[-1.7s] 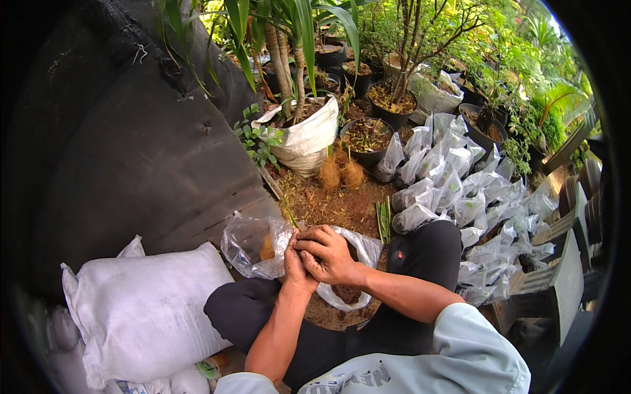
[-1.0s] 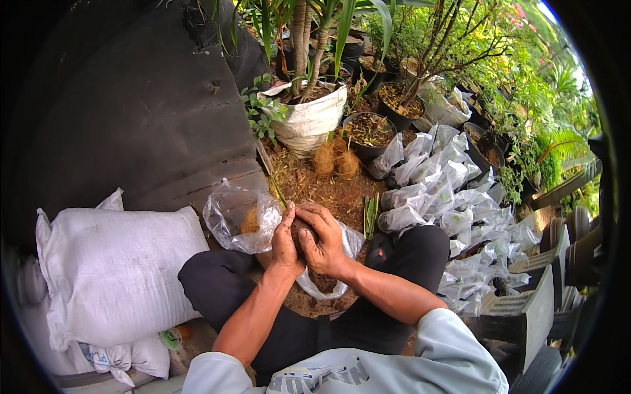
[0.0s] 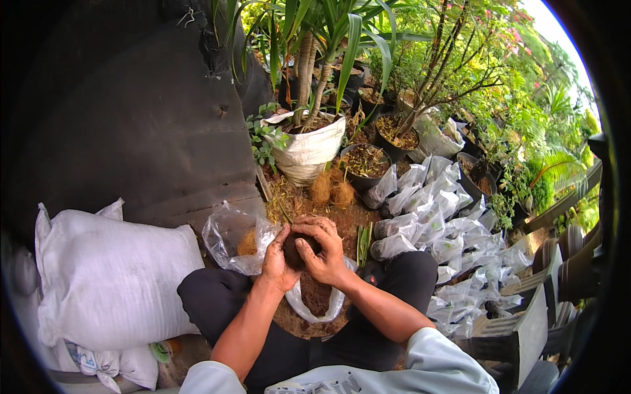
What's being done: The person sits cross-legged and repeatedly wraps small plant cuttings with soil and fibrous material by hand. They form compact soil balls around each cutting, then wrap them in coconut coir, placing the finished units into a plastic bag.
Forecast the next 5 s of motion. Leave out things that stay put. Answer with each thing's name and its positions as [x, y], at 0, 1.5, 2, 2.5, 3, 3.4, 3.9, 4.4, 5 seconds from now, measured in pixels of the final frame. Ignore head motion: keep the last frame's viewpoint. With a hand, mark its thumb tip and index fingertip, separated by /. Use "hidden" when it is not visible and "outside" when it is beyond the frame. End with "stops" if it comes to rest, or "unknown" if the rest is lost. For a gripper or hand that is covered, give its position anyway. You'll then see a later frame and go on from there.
soil ball with green plant cutting: [299, 249] [304, 243] [299, 240] [295, 232] [253, 201] [270, 210] [271, 212] [268, 217] [293, 263]
left hand: [284, 224]/[304, 223] [300, 227]/[305, 220] [283, 221]/[303, 217] [278, 214]/[302, 216] [231, 182]/[246, 183] [252, 192]/[258, 191] [252, 194]/[260, 191] [248, 196]/[259, 197] [286, 243]/[294, 249]
right hand: [299, 245]/[297, 231] [316, 225]/[302, 223] [313, 227]/[307, 217] [324, 215]/[314, 212] [310, 283]/[312, 270] [307, 297]/[308, 282] [313, 303]/[307, 295] [315, 286]/[309, 281] [324, 260]/[321, 255]

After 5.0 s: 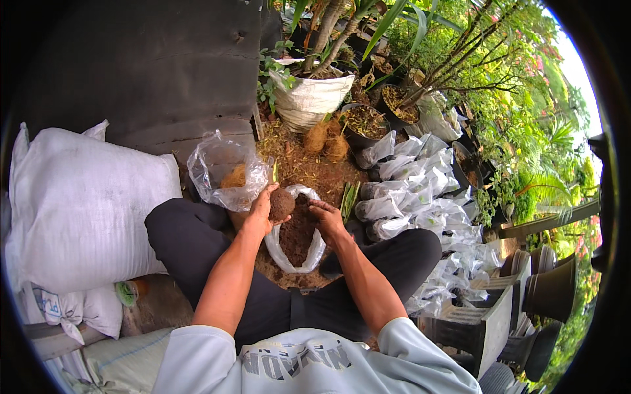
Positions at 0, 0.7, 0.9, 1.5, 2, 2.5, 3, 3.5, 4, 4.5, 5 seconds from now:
soil ball with green plant cutting: [280, 205] [290, 212] [294, 204] [301, 196] [300, 200] [306, 197] [294, 201] [304, 196] [300, 195] [296, 196] [306, 187]
left hand: [277, 182]/[282, 190] [291, 188]/[301, 189] [292, 186]/[300, 184] [294, 176]/[302, 176] [292, 178]/[300, 182] [291, 170]/[304, 177] [286, 177]/[301, 184] [289, 167]/[307, 174] [295, 173]/[307, 174] [287, 174]/[301, 175] [298, 161]/[310, 165]
right hand: [311, 207]/[309, 202] [294, 213]/[297, 193] [307, 203]/[313, 181] [333, 188]/[327, 172] [310, 191]/[306, 182] [328, 184]/[314, 180] [305, 195]/[303, 185] [327, 180]/[311, 174] [311, 185]/[309, 177] [304, 187]/[304, 175] [315, 178]/[314, 163]

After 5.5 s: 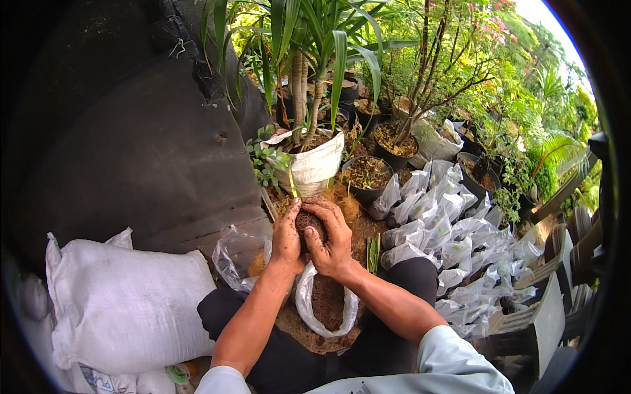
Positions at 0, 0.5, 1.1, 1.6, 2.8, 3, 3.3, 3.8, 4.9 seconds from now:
soil ball with green plant cutting: [309, 228] [305, 232] [306, 234] [309, 231] [321, 230] [316, 235] [312, 234] [309, 247] [314, 232]
left hand: [294, 202]/[309, 200] [289, 209]/[305, 206] [290, 208]/[310, 206] [290, 209]/[306, 206] [307, 214]/[314, 211] [298, 219]/[310, 215] [298, 221]/[306, 219] [296, 223]/[307, 221] [299, 217]/[306, 212]
right hand: [306, 231]/[308, 207] [306, 228]/[303, 213] [313, 228]/[304, 216] [339, 208]/[319, 198] [331, 210]/[319, 213] [333, 210]/[320, 214] [321, 213]/[311, 216] [319, 215]/[305, 218] [325, 213]/[314, 207]

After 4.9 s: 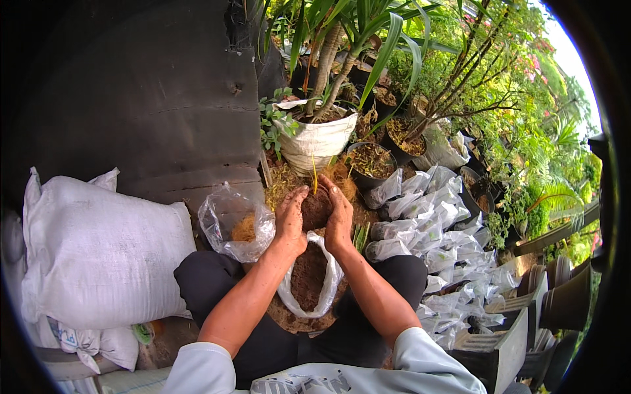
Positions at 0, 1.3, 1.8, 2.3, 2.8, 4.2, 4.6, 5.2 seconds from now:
left hand: [302, 189]/[309, 185] [305, 188]/[316, 188] [307, 182]/[315, 176] [310, 182]/[317, 179] [308, 183]/[321, 182] [291, 181]/[310, 182] [305, 184]/[319, 183] [298, 188]/[315, 186]
right hand: [331, 191]/[319, 182] [326, 194]/[317, 189] [340, 186]/[330, 176] [337, 187]/[328, 179] [333, 186]/[323, 177] [317, 195]/[314, 183] [338, 183]/[324, 179] [324, 187]/[316, 181]

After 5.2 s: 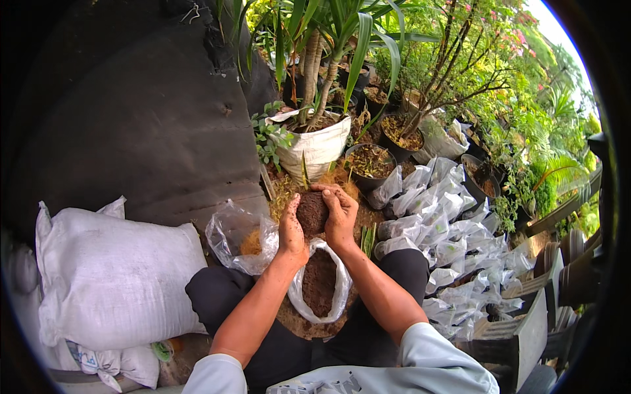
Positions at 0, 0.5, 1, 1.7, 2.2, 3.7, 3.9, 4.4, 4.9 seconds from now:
soil ball with green plant cutting: [312, 212] [307, 217] stops
right hand: [319, 194]/[311, 189] [318, 201]/[311, 195] [320, 199]/[313, 193] [301, 219]/[302, 201] [307, 215]/[309, 202] [317, 208]/[312, 202] [310, 210]/[308, 200] [308, 216]/[306, 204] [306, 214]/[306, 202]

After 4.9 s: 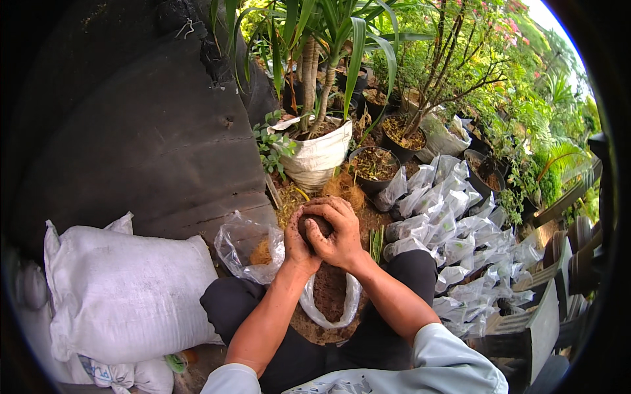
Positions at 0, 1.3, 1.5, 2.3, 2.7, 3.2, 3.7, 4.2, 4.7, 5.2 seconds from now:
soil ball with green plant cutting: [314, 229] [316, 227] [314, 229] [316, 224] [315, 218] [326, 226] [329, 274] [323, 273] stops
left hand: [301, 208]/[319, 202] [299, 208]/[319, 204] [298, 207]/[318, 201] [300, 203]/[322, 203] [296, 203]/[315, 198] [326, 215]/[326, 207] [324, 261]/[328, 266] [319, 262]/[318, 266] stops
right hand: [313, 222]/[312, 211] [318, 217]/[313, 209] [311, 229]/[309, 213] [320, 212]/[317, 204] [329, 208]/[321, 193] [339, 204]/[328, 200] [331, 259]/[325, 263] [324, 259]/[322, 264] stops

